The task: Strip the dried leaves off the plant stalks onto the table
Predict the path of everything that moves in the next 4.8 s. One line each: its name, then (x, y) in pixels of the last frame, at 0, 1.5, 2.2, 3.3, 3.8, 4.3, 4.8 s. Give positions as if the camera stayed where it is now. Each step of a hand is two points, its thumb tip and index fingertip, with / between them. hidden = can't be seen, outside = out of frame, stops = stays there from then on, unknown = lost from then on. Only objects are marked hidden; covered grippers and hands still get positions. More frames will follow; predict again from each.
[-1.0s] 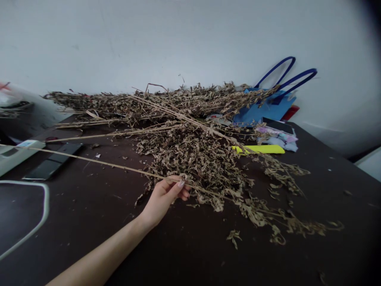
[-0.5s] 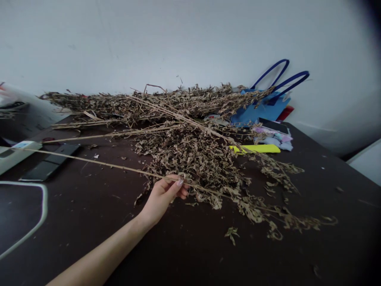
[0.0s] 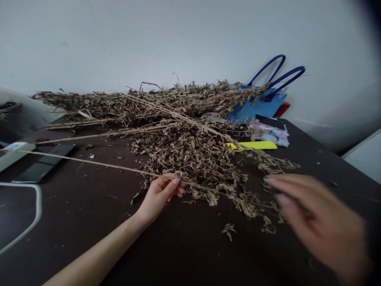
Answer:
left hand: (179, 181)/(181, 181) (179, 180)/(184, 184) (183, 184)/(183, 191) (182, 181)/(184, 186) (183, 182)/(185, 188) (176, 176)/(179, 181) (172, 173)/(175, 177)
right hand: (259, 202)/(247, 187) (209, 189)/(208, 195) (212, 188)/(211, 193) (210, 193)/(206, 190) (211, 194)/(205, 187) (192, 235)/(181, 228) (199, 240)/(184, 231)

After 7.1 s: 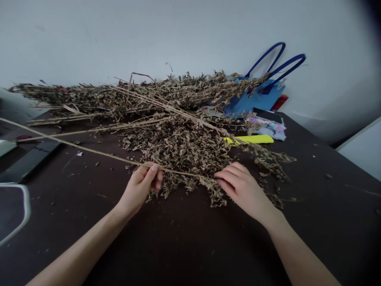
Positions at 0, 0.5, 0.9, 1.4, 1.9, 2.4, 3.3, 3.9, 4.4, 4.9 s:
long dried plant stalk: (158, 168) (161, 169) (167, 175) stops
left hand: (160, 166)/(161, 176) (161, 167)/(164, 169) (171, 176)/(169, 178) (171, 177)/(170, 174) (172, 180)/(171, 177) (169, 178)/(171, 172) (170, 179)/(171, 176) stops
right hand: (220, 181)/(216, 180) (218, 181)/(214, 184) (216, 185)/(212, 189) (213, 187)/(208, 188) (214, 188)/(208, 191) (215, 186)/(210, 189) (214, 187)/(210, 189) (213, 189)/(208, 190) (211, 191)/(207, 195) (212, 190)/(207, 193)

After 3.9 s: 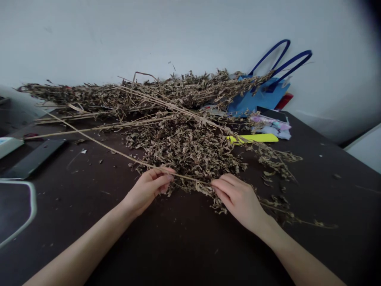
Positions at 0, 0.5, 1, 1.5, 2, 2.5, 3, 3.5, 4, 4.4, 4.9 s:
long dried plant stalk: (170, 173) (170, 176) (171, 174) (172, 178) (171, 179) (171, 178) (170, 172) (171, 170) (170, 170) (172, 178) (174, 188)
left hand: (174, 177)/(175, 173) (173, 177)/(174, 174) (174, 176)/(176, 173) (178, 178)/(184, 179) (179, 179)/(182, 186) (179, 178)/(177, 193) (174, 172)/(183, 178) (173, 177)/(179, 182) (185, 202)/(190, 200) (184, 184)/(188, 186) (186, 185)/(186, 195)
right hand: (216, 187)/(211, 188) (215, 189)/(211, 193) (215, 188)/(210, 192) (212, 192)/(208, 195) (212, 193)/(210, 199) (214, 192)/(212, 200) (217, 187)/(219, 196) (218, 186)/(220, 196) (216, 186)/(219, 196) (213, 191)/(209, 192) (210, 197)/(202, 195)

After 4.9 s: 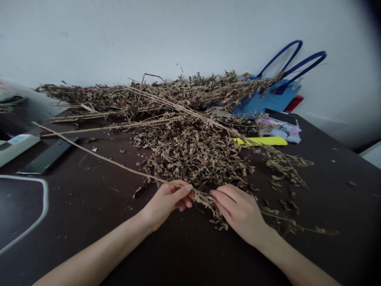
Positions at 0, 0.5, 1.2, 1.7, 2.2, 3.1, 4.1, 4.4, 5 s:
left hand: (194, 185)/(194, 195) (198, 189)/(194, 201) (200, 197)/(198, 196) (196, 190)/(197, 190) (193, 186)/(193, 191) (190, 195)/(197, 193) (185, 194)/(194, 191) (173, 179)/(182, 175) (186, 187)/(191, 179)
right hand: (218, 198)/(210, 196) (219, 200)/(210, 197) (218, 197)/(209, 196) (217, 197)/(209, 194) (216, 196)/(209, 193) (215, 198)/(210, 199) (213, 200)/(209, 203) (213, 201)/(207, 204) (211, 199)/(206, 200)

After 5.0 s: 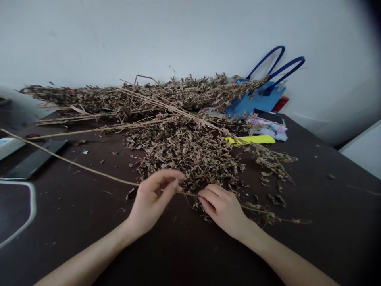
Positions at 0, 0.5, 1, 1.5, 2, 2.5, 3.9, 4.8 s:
left hand: (178, 185)/(183, 177) (197, 207)/(198, 199) (196, 201)/(197, 208) (187, 199)/(193, 196) (184, 198)/(192, 196) (188, 202)/(195, 200) (188, 203)/(196, 202) (183, 196)/(191, 192)
right hand: (203, 197)/(199, 198) (208, 193)/(202, 191) (207, 195)/(199, 190) (204, 199)/(197, 190) (223, 187)/(218, 183) (214, 200)/(213, 204) (222, 183)/(208, 178) (222, 199)/(217, 199)

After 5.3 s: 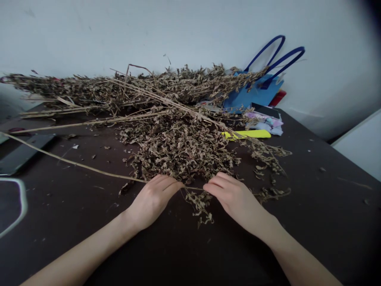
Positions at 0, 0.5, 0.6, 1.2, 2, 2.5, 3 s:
left hand: (178, 191)/(185, 187) (176, 190)/(184, 187) (176, 189)/(184, 186) (175, 187)/(182, 185) (180, 194)/(187, 191) (181, 194)/(187, 190) (186, 200)/(189, 201)
right hand: (213, 190)/(207, 195) (212, 190)/(205, 194) (211, 189)/(206, 194) (212, 187)/(203, 189) (210, 181)/(202, 176) (198, 194)/(195, 195) (196, 197)/(192, 201)

